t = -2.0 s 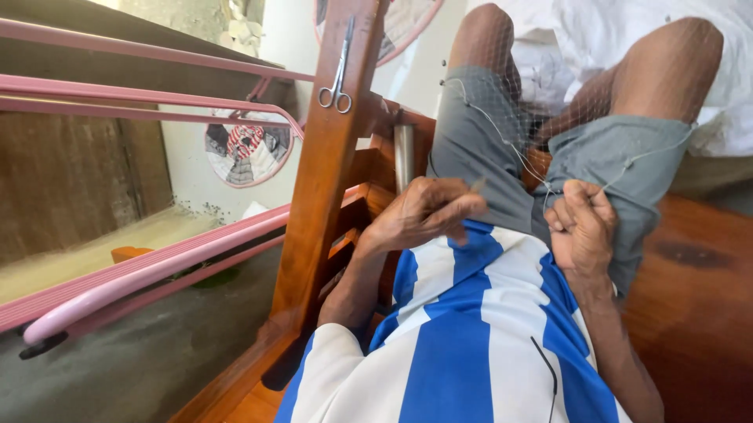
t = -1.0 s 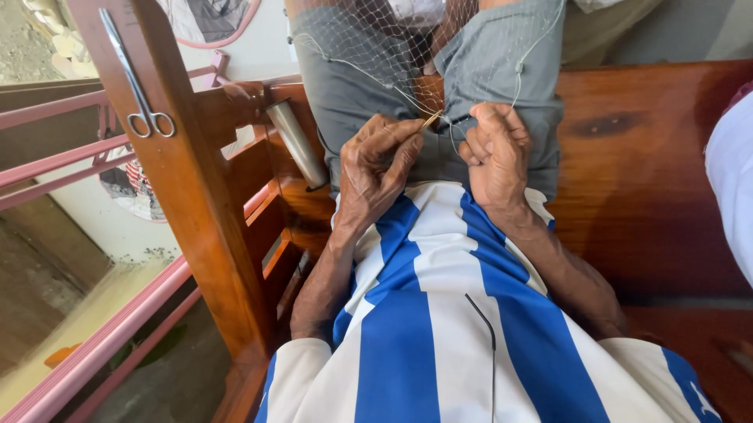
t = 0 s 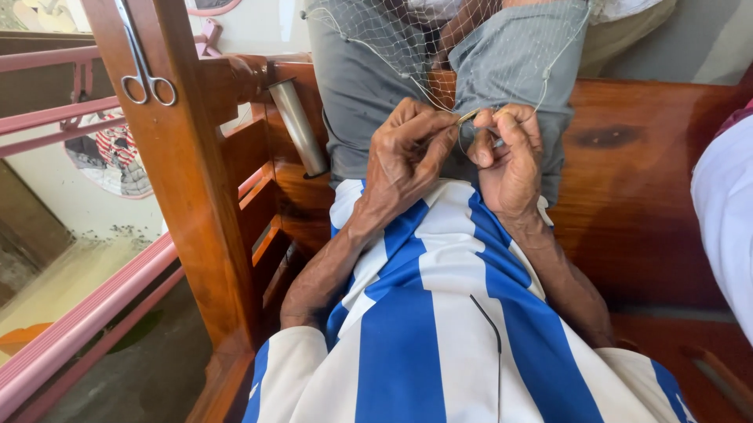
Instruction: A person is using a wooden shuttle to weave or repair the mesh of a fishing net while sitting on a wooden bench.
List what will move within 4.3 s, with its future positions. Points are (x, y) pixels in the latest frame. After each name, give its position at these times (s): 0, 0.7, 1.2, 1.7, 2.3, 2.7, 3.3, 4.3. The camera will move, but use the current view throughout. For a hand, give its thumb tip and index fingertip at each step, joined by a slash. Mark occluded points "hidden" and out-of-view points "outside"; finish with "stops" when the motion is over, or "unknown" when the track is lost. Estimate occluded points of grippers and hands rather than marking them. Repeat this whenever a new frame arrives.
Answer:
wooden netting shuttle: (459, 120) (469, 112) (492, 106) (552, 223) (458, 175) (449, 185) (462, 175) (458, 182)
fishing net: (438, 49) (440, 45) (445, 30) (444, 45) (449, 49) (448, 52) (447, 53) (449, 58)
left hand: (451, 128)/(458, 118) (459, 118)/(467, 110) (475, 109)/(494, 74) (556, 246)/(574, 258) (466, 156)/(469, 142) (463, 156)/(459, 139) (466, 144)/(458, 136) (468, 153)/(458, 143)
right hand: (505, 119)/(500, 118) (498, 122)/(493, 122) (499, 121)/(491, 126) (488, 122)/(485, 120) (490, 123)/(485, 120) (489, 127)/(485, 125) (486, 130)/(483, 129) (486, 130)/(482, 131)

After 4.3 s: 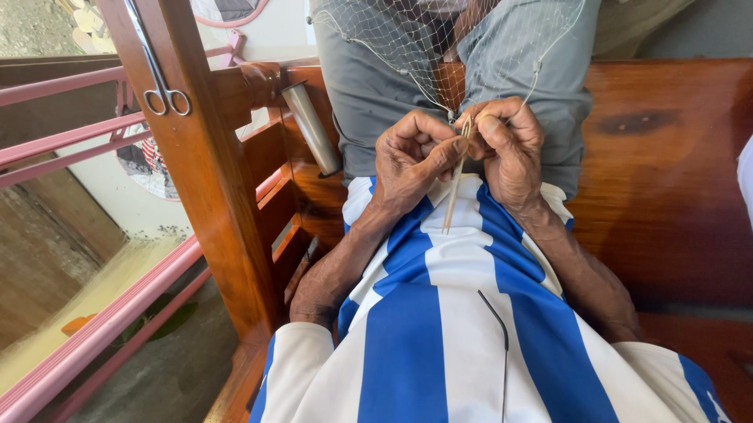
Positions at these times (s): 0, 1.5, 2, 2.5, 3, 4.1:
wooden netting shuttle: (456, 174) (403, 148) (405, 133) hidden hidden (424, 128)
left hand: (465, 144)/(455, 135) (420, 149)/(430, 141) (448, 133)/(457, 125) (438, 197)/(480, 161) (437, 151)/(445, 123) (419, 138)/(423, 131)
right hand: (486, 120)/(483, 121) (491, 123)/(488, 126) (489, 124)/(486, 126) (459, 141)/(479, 127) (479, 161)/(478, 117) (468, 191)/(477, 111)

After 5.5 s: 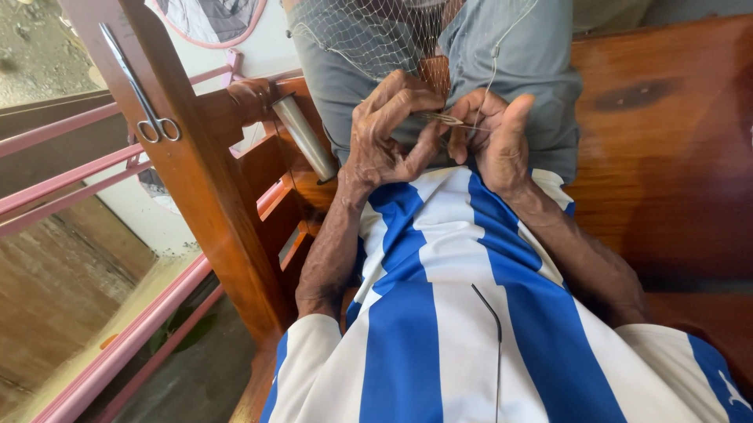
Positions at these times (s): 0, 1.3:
left hand: (437, 115)/(441, 110) (413, 126)/(426, 136)
right hand: (532, 101)/(454, 122) (460, 118)/(467, 104)

